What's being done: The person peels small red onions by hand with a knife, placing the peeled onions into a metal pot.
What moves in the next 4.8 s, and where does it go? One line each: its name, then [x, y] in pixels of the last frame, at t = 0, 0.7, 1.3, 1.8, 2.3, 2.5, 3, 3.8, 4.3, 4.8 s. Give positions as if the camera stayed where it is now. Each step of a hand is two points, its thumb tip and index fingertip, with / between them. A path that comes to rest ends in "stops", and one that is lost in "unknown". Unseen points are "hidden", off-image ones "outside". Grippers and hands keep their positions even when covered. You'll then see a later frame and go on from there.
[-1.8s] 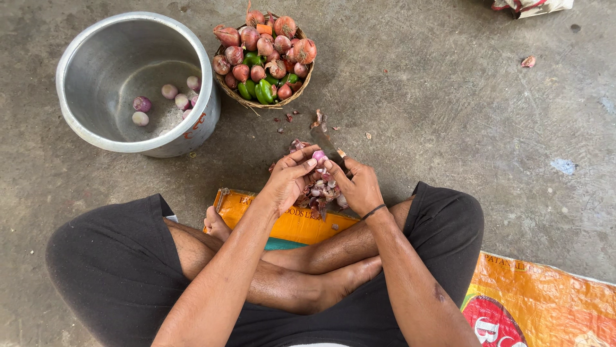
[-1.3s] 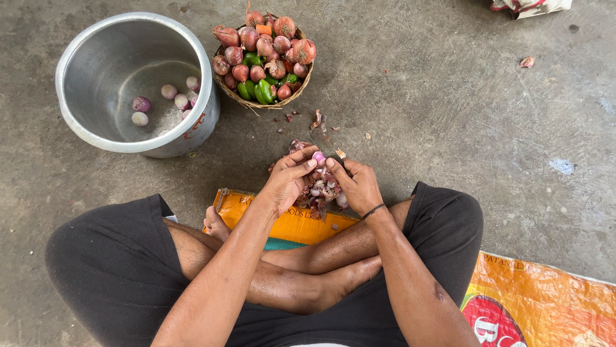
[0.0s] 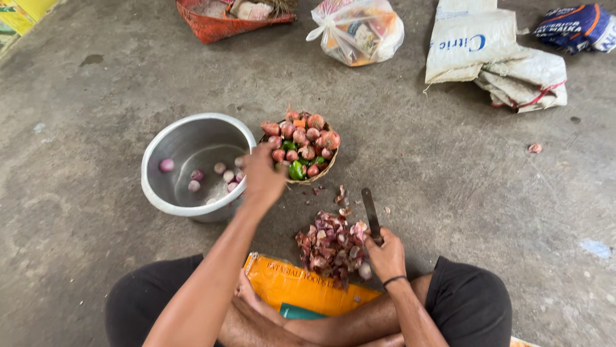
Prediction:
kitchen knife: [372, 214] [371, 216] [372, 213] [367, 229] [351, 234] [350, 234] [342, 226] [345, 230] [345, 233] [338, 224]
red onion: [271, 128] [300, 165] [326, 199] [345, 249] [329, 232] [331, 237] [334, 244] [331, 236] [335, 243] [330, 239]
red onion: hidden hidden [304, 194] [327, 252] [323, 248] [322, 251] [318, 245] [319, 247] [318, 244] [315, 242]
left hand: [280, 162]/[271, 145] [313, 148]/[304, 131] [282, 181]/[295, 189] [324, 231]/[328, 234] [326, 228]/[334, 222] [333, 235]/[337, 224] [341, 247]/[341, 230] [332, 238]/[332, 221] [339, 244]/[339, 225] [335, 242]/[337, 225]
right hand: [367, 237]/[369, 237] [368, 235]/[370, 238] [365, 230]/[363, 236] [355, 239]/[353, 236] [357, 239]/[350, 251] [350, 241]/[347, 255] [347, 238]/[346, 259] [350, 241]/[348, 255] [345, 245]/[342, 252] [344, 239]/[345, 261]

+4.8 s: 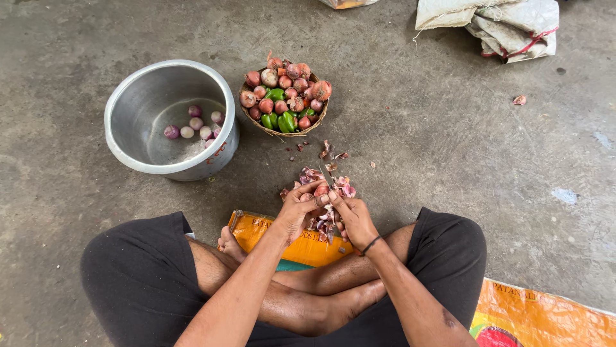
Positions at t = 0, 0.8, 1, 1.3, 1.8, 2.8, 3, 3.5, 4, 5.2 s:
kitchen knife: [329, 181] [340, 180] [318, 192] [331, 183] [354, 189] [342, 178] [337, 181] [342, 180] [353, 172] [324, 188]
left hand: [326, 197]/[328, 182] [324, 195]/[322, 181] [318, 190]/[317, 176] [311, 180]/[313, 173] [320, 187]/[322, 184] [331, 203]/[326, 189] [332, 206]/[325, 192] [330, 206]/[329, 190] [321, 195]/[323, 181] [321, 194]/[320, 182]
right hand: [335, 195]/[336, 216] [345, 188]/[345, 211] [325, 205]/[333, 219] [337, 196]/[334, 200] [341, 193]/[340, 187] [337, 198]/[339, 194] [336, 200]/[339, 199] [341, 200]/[344, 197] [347, 195]/[349, 197] [345, 204]/[338, 194]

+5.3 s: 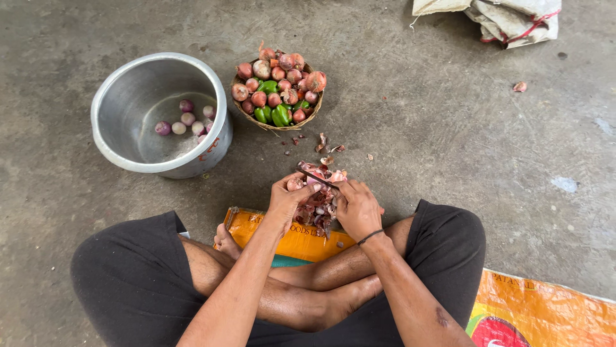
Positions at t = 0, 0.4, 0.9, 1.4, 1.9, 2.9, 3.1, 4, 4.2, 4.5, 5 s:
kitchen knife: [319, 178] [322, 177] [321, 177] [320, 177] [323, 176] [329, 178] [327, 179] [325, 176] [343, 173] [333, 175] [334, 175]
red onion: [314, 181] [317, 181] [323, 186] [309, 174] [311, 178] [320, 185] [319, 186] [321, 181] [315, 179] [322, 186] [326, 192]
red onion: [295, 184] [296, 186] [304, 190] hidden hidden [301, 187] [300, 188] [302, 184] [297, 183] [302, 189] [309, 196]
left hand: [317, 186]/[316, 173] [317, 188]/[315, 171] [322, 193]/[322, 177] [307, 179]/[312, 171] [308, 176]/[314, 180] [321, 189]/[322, 177] [321, 194]/[322, 176] [323, 192]/[322, 170] [319, 191]/[320, 169] [320, 200]/[326, 176] [325, 205]/[330, 183]
right hand: [340, 194]/[335, 186] [343, 192]/[342, 190] [337, 186]/[333, 183] [329, 196]/[333, 199] [327, 198]/[333, 206] [336, 199]/[340, 208] [336, 203]/[341, 209] [334, 194]/[338, 197] [342, 188]/[344, 192] [334, 198]/[337, 194] [337, 194]/[339, 193]

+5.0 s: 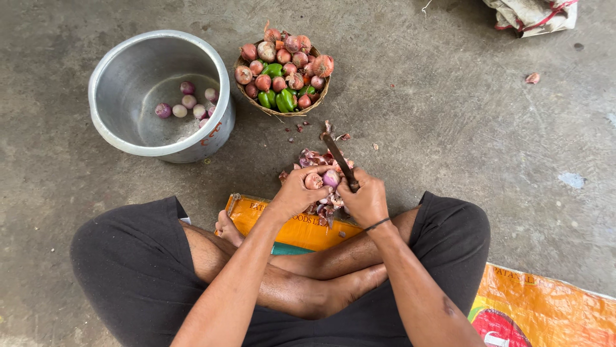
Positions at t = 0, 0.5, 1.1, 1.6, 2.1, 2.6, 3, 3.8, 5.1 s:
kitchen knife: [340, 161] [337, 165] [353, 152] [356, 153] [339, 154] [337, 166] stops
red onion: [331, 178] [329, 175] [337, 174] [340, 178] [335, 168] [336, 172] [336, 175] [342, 172] [134, 123]
red onion: [313, 181] [311, 178] [308, 175] [307, 176] [304, 174] [301, 172] [303, 172] [303, 173] [312, 163]
red onion: hidden hidden [314, 193] [314, 194] [311, 185] [309, 190] [310, 192] [312, 193] [304, 186]
left hand: [329, 191]/[335, 169] [328, 189]/[333, 167] [328, 181]/[333, 166] [327, 184]/[332, 167] [314, 170]/[322, 155] [319, 172]/[327, 162] [320, 175]/[325, 165] [322, 176]/[330, 162] [307, 161]/[315, 156]
right hand: [342, 180]/[344, 179] [339, 182]/[344, 181] [343, 180]/[345, 180] [345, 175]/[352, 179] [346, 172]/[345, 178] [328, 187]/[345, 184] [328, 189]/[344, 191] [333, 186]/[337, 193] [340, 181]/[336, 190]

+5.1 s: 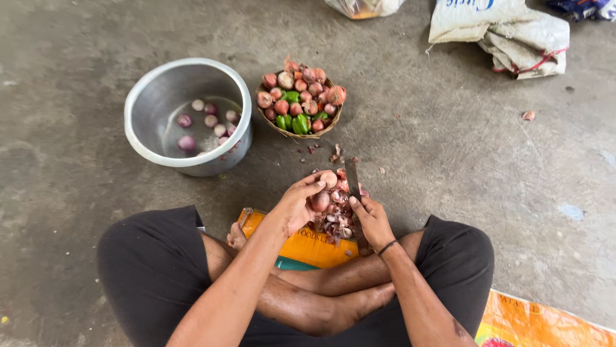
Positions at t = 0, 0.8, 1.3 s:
left hand: [324, 178]/[332, 174] [332, 183]/[337, 176] [334, 188]/[335, 173]
right hand: [353, 198]/[349, 207] [343, 193]/[343, 207] [345, 186]/[351, 213]

